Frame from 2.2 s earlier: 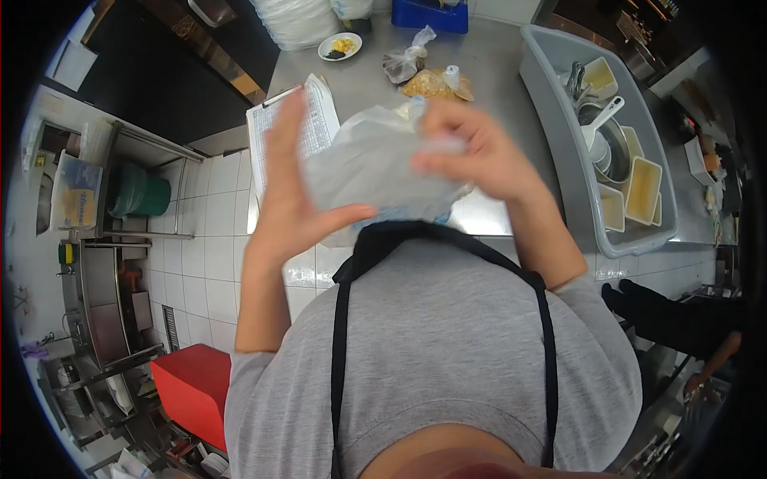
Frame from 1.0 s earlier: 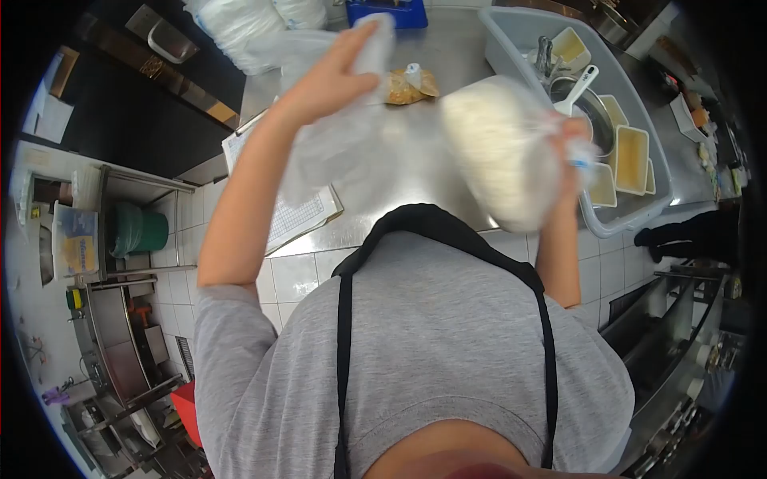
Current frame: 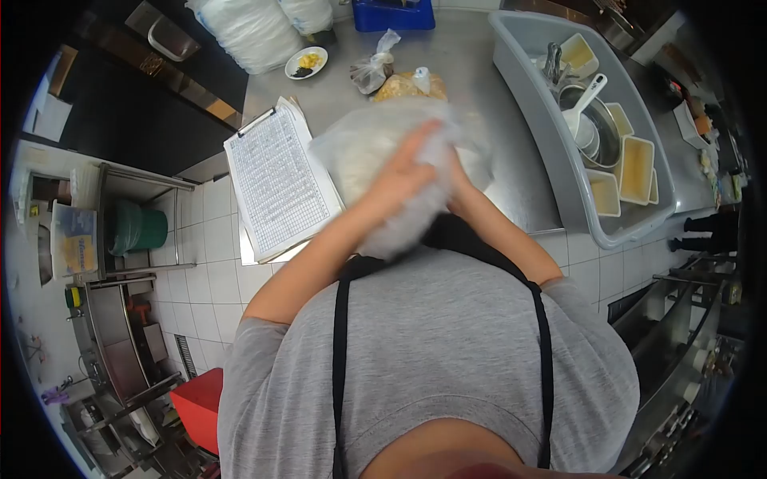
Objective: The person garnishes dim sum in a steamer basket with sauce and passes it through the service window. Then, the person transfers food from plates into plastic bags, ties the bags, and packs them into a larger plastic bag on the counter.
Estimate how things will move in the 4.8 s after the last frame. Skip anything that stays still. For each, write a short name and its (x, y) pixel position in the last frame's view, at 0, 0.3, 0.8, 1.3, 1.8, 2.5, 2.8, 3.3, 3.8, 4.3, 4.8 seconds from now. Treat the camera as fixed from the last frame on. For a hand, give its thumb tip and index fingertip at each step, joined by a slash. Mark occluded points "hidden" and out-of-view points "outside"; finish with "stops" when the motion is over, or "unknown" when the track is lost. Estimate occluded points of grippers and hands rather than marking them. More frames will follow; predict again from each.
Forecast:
large translucent plastic bag: (401, 174) (479, 161) (438, 157) (437, 168) (440, 147) (438, 169) (437, 166) (459, 144) (438, 138) (407, 69) (409, 65)
bag of white food: (372, 156) (493, 123) (475, 136) (476, 145) (476, 145) (476, 145) (476, 145) (476, 145) (489, 146) (457, 63) (444, 82)
small bag of golden food: (410, 87) (410, 87) (410, 87) (402, 91) (418, 137) (425, 178) (425, 178) (425, 178) (422, 166) (407, 132) (389, 93)
small knotted bag of dark food: (372, 73) (372, 73) (372, 73) (372, 73) (372, 73) (375, 67) (429, 136) hidden hidden hidden hidden
left hand: (428, 174)/(434, 121) (480, 191)/(481, 122) (377, 154)/(377, 109) (381, 205)/(377, 159) (374, 133)/(357, 89) (370, 194)/(363, 136) (374, 165)/(368, 108) (415, 114)/(417, 55) (294, 116)/(299, 88) outside outside
right hand: (430, 138)/(415, 136) (544, 131)/(535, 122) (511, 123)/(522, 114) (422, 96)/(417, 79) (420, 142)/(425, 130) (391, 60)/(385, 48) (435, 113)/(428, 101) (435, 161)/(429, 149) (552, 67)/(548, 45) outside outside

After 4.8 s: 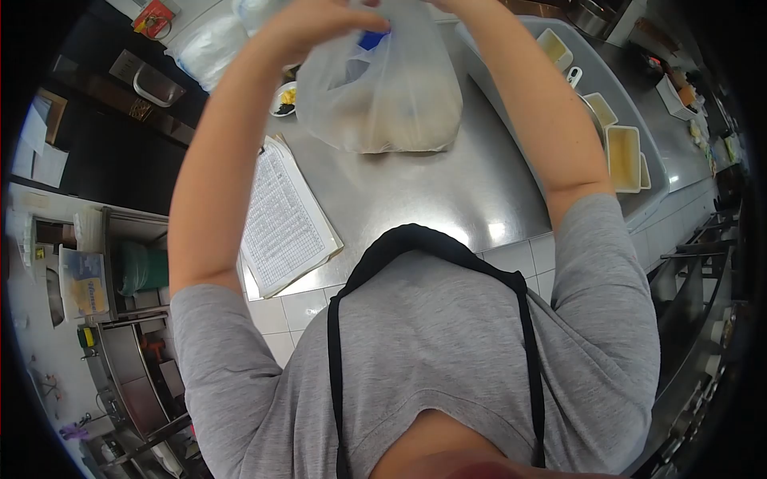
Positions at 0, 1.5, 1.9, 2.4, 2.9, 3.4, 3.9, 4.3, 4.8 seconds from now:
large translucent plastic bag: (381, 93) (372, 130) stops
bag of white food: (413, 108) (375, 152) stops
small bag of golden food: (360, 129) (326, 127) stops
clipboard with printed sheets: (283, 219) (265, 216) (248, 217) (435, 289) (470, 342) (407, 350) (421, 326) (341, 308) hidden
left hand: (384, 21)/outside (236, 216)/(236, 218) (219, 217)/(221, 214) (368, 303)/(369, 280) (423, 368)/(426, 359) (365, 364)/(367, 352) (378, 333)/(383, 323) (298, 296)/(298, 285) (280, 278)/(281, 271)
right hand: outside (397, 98)/(415, 85) (434, 206)/(442, 196) (487, 319)/(490, 299) (504, 355)/(504, 343) (464, 373)/(464, 367) (491, 358)/(493, 355) (488, 357)/(492, 353) (365, 289)/(364, 279)

